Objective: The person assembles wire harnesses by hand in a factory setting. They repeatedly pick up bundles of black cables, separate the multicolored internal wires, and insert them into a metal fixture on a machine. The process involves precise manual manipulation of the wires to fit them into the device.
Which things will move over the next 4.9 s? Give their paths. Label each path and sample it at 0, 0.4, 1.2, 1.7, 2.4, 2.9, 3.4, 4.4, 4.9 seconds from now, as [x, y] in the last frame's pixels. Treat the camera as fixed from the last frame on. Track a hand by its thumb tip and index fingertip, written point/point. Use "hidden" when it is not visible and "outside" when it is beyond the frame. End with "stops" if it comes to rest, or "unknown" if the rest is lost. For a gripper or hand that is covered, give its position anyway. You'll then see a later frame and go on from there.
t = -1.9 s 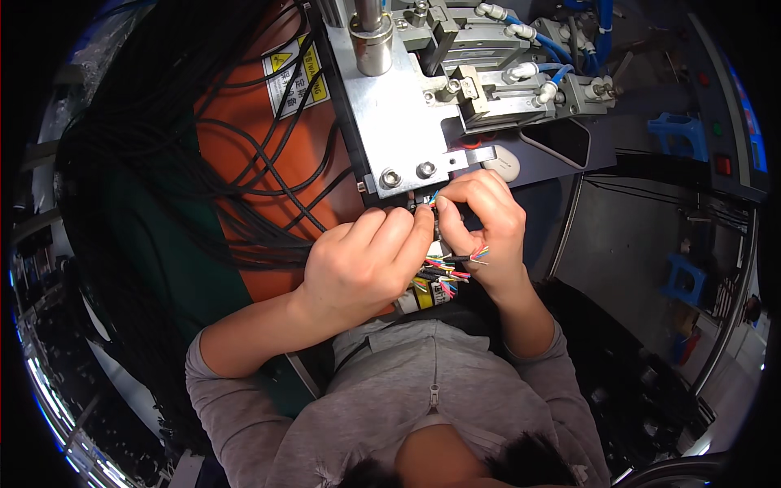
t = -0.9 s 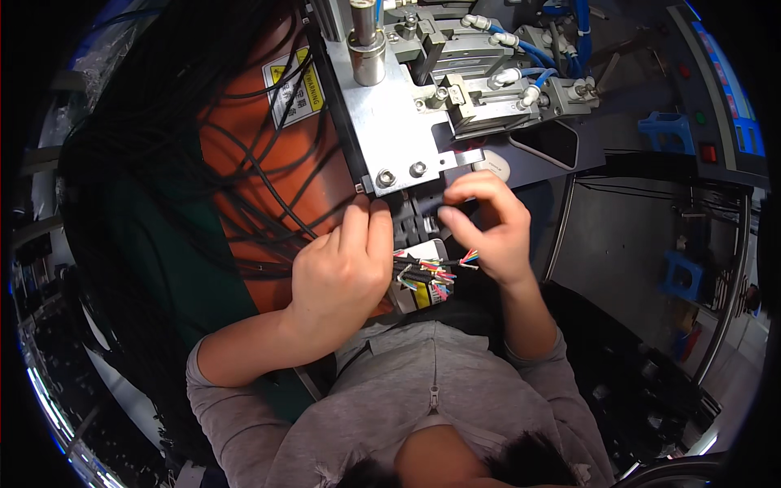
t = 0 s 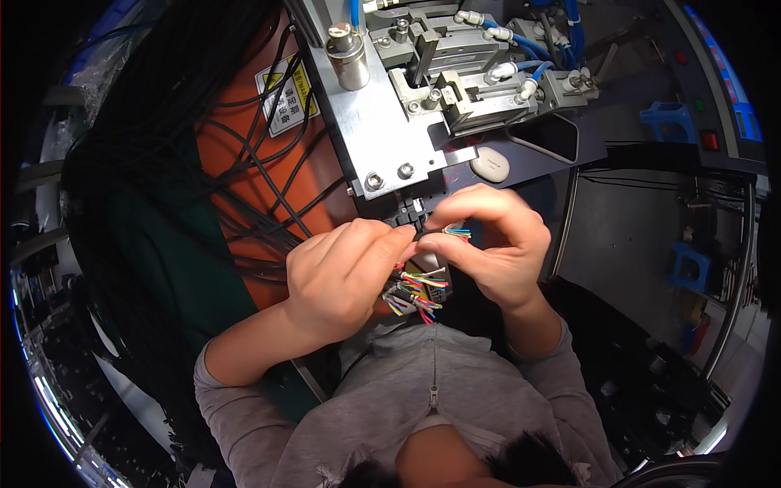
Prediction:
bundle of black cables with multicolored wire ends: [405, 283] [403, 288] [413, 287] [420, 270] [409, 269] [404, 301] [402, 281] [407, 276] [414, 277]
left hand: [409, 255]/[404, 228] [405, 245]/[402, 227] [401, 246]/[428, 223] [388, 249]/[418, 210] [381, 239]/[386, 225] [418, 248]/[426, 217] [408, 235]/[398, 223] [397, 233]/[398, 225] [401, 245]/[420, 219]
right hand: [422, 242]/[441, 214] [425, 227]/[425, 215] [448, 225]/[454, 217] [433, 207]/[438, 208] [427, 196]/[432, 201] [442, 239]/[446, 226] [415, 226]/[427, 213] [417, 215]/[435, 212] [440, 218]/[444, 210]

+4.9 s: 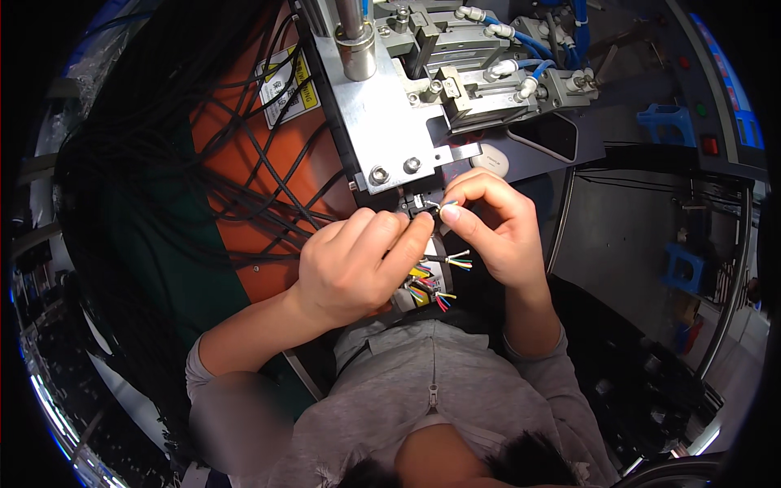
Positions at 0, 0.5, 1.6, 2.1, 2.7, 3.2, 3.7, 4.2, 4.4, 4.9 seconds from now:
bundle of black cables with multicolored wire ends: [414, 273] [418, 269] [391, 258] [409, 292] [399, 288] [410, 278] [419, 269] [418, 256] [412, 252] [396, 259]
left hand: [401, 241]/[421, 214] [394, 237]/[412, 208] [394, 250]/[406, 217] [412, 265]/[420, 234] [414, 242]/[411, 230] [398, 235]/[416, 212] [397, 240]/[414, 206] [393, 231]/[413, 203] [396, 224]/[404, 204] [371, 237]/[378, 215]
right hand: [442, 213]/[445, 206] [432, 203]/[438, 205] [427, 252]/[430, 220] [438, 253]/[454, 237] [426, 230]/[435, 216] [433, 223]/[443, 216] [432, 196]/[437, 198] [430, 198]/[431, 200] [419, 198]/[428, 189] [441, 215]/[445, 197]

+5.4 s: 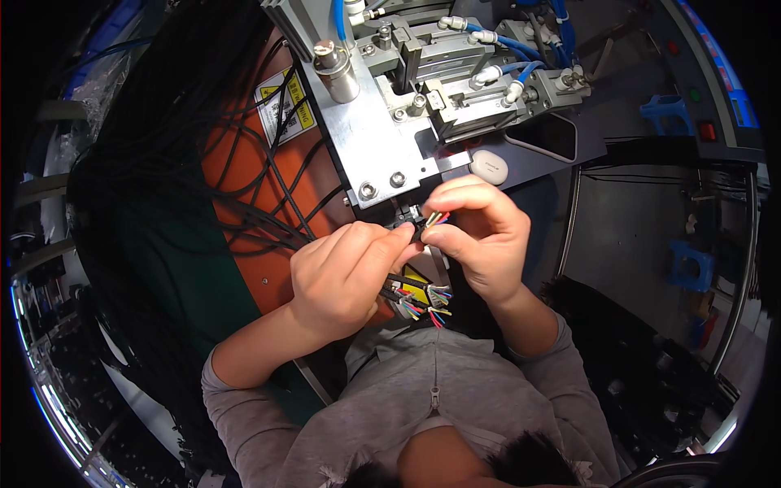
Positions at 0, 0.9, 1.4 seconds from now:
bundle of black cables with multicolored wire ends: [395, 287] [415, 291] [418, 280]
left hand: [412, 250]/[403, 225] [396, 255]/[417, 229] [388, 244]/[411, 218]
right hand: [420, 232]/[429, 212] [440, 228]/[438, 221] [431, 213]/[436, 214]

